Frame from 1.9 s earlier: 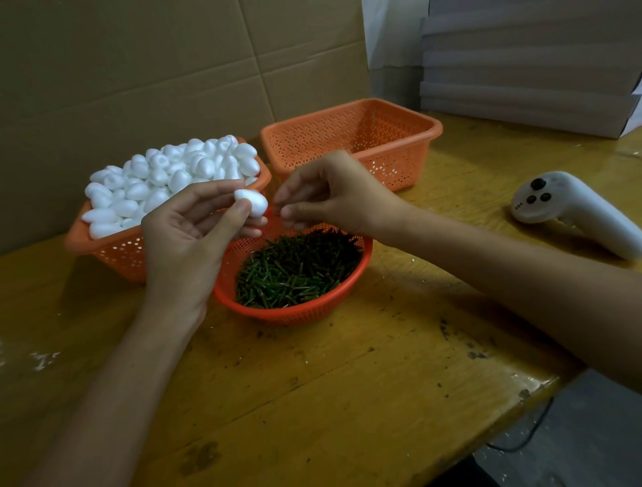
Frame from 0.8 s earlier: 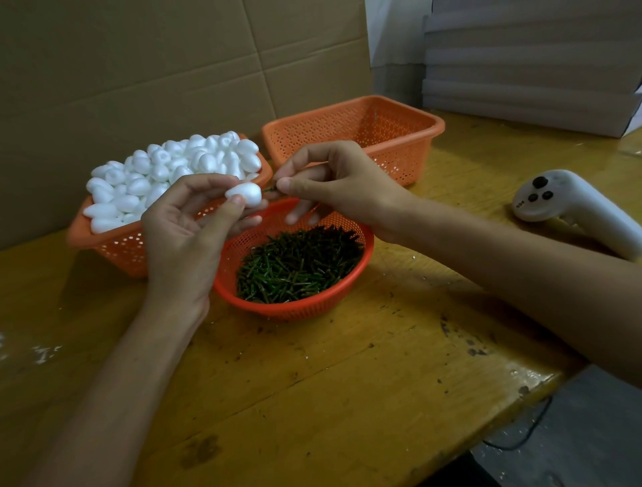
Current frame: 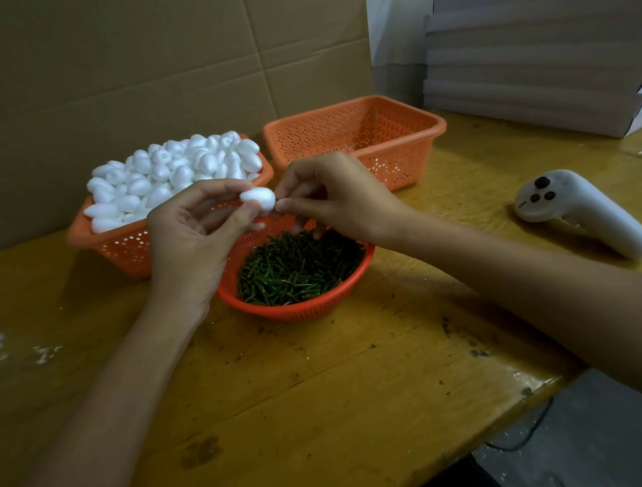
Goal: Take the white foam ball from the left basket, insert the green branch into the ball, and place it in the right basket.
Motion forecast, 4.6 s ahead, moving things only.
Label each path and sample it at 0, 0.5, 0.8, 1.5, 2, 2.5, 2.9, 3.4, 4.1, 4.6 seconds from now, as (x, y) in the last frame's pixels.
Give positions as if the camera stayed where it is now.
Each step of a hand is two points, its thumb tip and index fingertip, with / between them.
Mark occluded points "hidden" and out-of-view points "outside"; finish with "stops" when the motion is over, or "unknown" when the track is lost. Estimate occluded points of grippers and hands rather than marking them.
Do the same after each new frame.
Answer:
white foam ball: (258, 199) (260, 200) (260, 202) (269, 207) (267, 200) (265, 197) (256, 199) (261, 194) (365, 124) hidden
left hand: (259, 206)/(250, 186) (258, 206)/(253, 186) (257, 203)/(249, 178) (264, 202)/(261, 186) (266, 209)/(254, 170) (260, 204)/(257, 173) (253, 194)/(256, 183) (262, 198)/(247, 172) (218, 179)/(215, 169) (199, 172)/(206, 171)
right hand: (284, 208)/(288, 204) (285, 210)/(294, 198) (284, 217)/(291, 205) (277, 232)/(283, 232) (280, 225)/(283, 228) (282, 221)/(284, 229) (280, 203)/(278, 219) (280, 221)/(278, 228) (369, 126)/(389, 147) (369, 130)/(390, 141)

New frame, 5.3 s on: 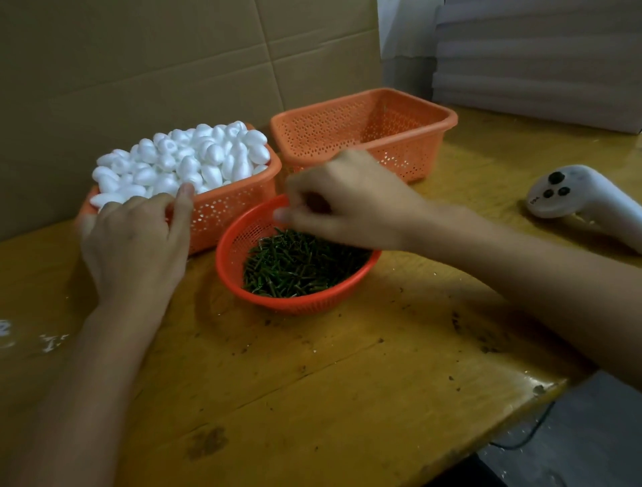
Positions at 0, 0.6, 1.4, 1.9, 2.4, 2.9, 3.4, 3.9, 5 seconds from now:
white foam ball: hidden hidden hidden (237, 187) (244, 196) (246, 194) (245, 196) (254, 192) (254, 191)
left hand: (180, 180)/(174, 216) (185, 180)/(164, 228) (163, 179)/(159, 178) (245, 191)/(224, 171) (254, 207)/(238, 185) (253, 202)/(237, 188) (255, 206)/(240, 185) (266, 205)/(253, 180) (268, 209)/(248, 183)
right hand: (280, 212)/(311, 214) (283, 265)/(316, 253) (291, 268)/(279, 267) (291, 269)/(284, 268) (292, 269)/(284, 268) (294, 269)/(286, 269) (295, 268)/(286, 268) (293, 269)/(283, 268) (291, 271)/(272, 258)

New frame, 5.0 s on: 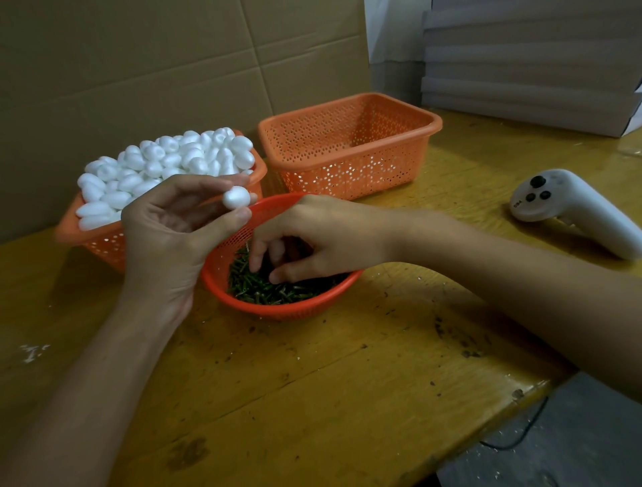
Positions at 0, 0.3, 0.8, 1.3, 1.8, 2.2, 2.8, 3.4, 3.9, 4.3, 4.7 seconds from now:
white foam ball: (237, 198) (237, 199) (240, 201) (245, 208) (246, 210) (245, 203) (237, 194) (231, 195) (230, 198) (230, 199) (225, 198)
left hand: (251, 216)/(231, 190) (251, 220)/(229, 195) (254, 224)/(235, 195) (260, 227)/(247, 196) (264, 223)/(248, 194) (258, 211)/(244, 189) (250, 203)/(238, 171) (231, 196)/(233, 172) (241, 204)/(233, 178) (240, 202)/(234, 183) (236, 204)/(222, 179)
right hand: (275, 277)/(257, 264) (275, 276)/(254, 261) (276, 277)/(253, 260) (277, 276)/(266, 274) (275, 276)/(265, 275) (286, 271)/(267, 275) (289, 269)/(266, 275) (290, 270)/(269, 272) (291, 264)/(279, 255) (286, 270)/(278, 265) (285, 267)/(284, 253)

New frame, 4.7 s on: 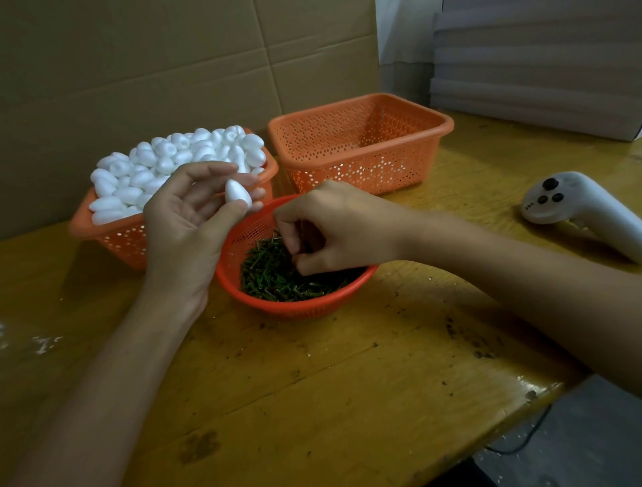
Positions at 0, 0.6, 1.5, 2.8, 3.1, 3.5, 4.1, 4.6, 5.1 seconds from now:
white foam ball: (238, 195) (241, 196) (244, 196) (242, 193) (242, 196) (244, 195) (251, 195) (254, 198) (251, 200)
left hand: (248, 201)/(236, 176) (258, 203)/(245, 182) (261, 201)/(246, 179) (247, 194)/(232, 158) (245, 198)/(246, 178) (254, 200)/(246, 179) (252, 197)/(250, 175) (264, 208)/(246, 180) (265, 216)/(252, 190)
right hand: (296, 265)/(295, 250) (294, 261)/(269, 250) (298, 260)/(272, 253) (294, 252)/(286, 247) (300, 256)/(285, 249) (292, 254)/(289, 243) (297, 249)/(291, 241) (301, 248)/(295, 241) (295, 239)/(296, 231)

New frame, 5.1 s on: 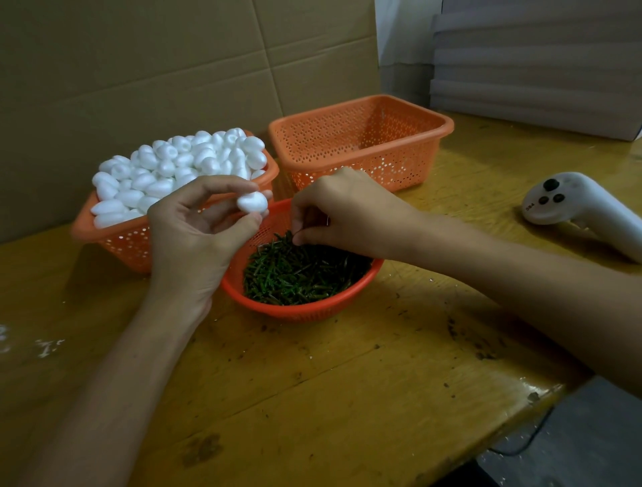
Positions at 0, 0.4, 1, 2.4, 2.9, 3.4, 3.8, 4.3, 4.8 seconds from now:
white foam ball: (252, 203) (257, 204) (259, 206) (254, 191) (260, 197) (260, 198) (262, 194) (269, 195) (272, 196)
small green branch: (291, 238) (289, 233) (293, 228) (273, 201) (275, 209) hidden hidden hidden hidden
left hand: (266, 218)/(253, 193) (265, 222)/(242, 184) (271, 225)/(261, 191) (260, 197)/(246, 175) (267, 205)/(253, 178) (265, 205)/(251, 177) (266, 202)/(251, 168) (272, 201)/(260, 173) (274, 203)/(261, 175)
right hand: (296, 241)/(297, 233) (297, 229)/(298, 222) (305, 223)/(303, 215) (284, 203)/(299, 188) (285, 208)/(297, 188) (279, 205)/(295, 186) (274, 213)/(293, 215) (276, 224)/(286, 229) (280, 224)/(286, 232)

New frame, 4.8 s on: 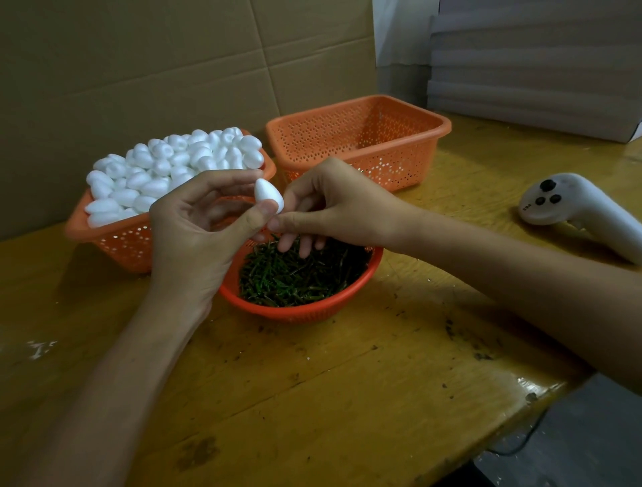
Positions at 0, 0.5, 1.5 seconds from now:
left hand: (272, 202)/(258, 174) (274, 203)/(261, 174) (255, 193)/(254, 169)

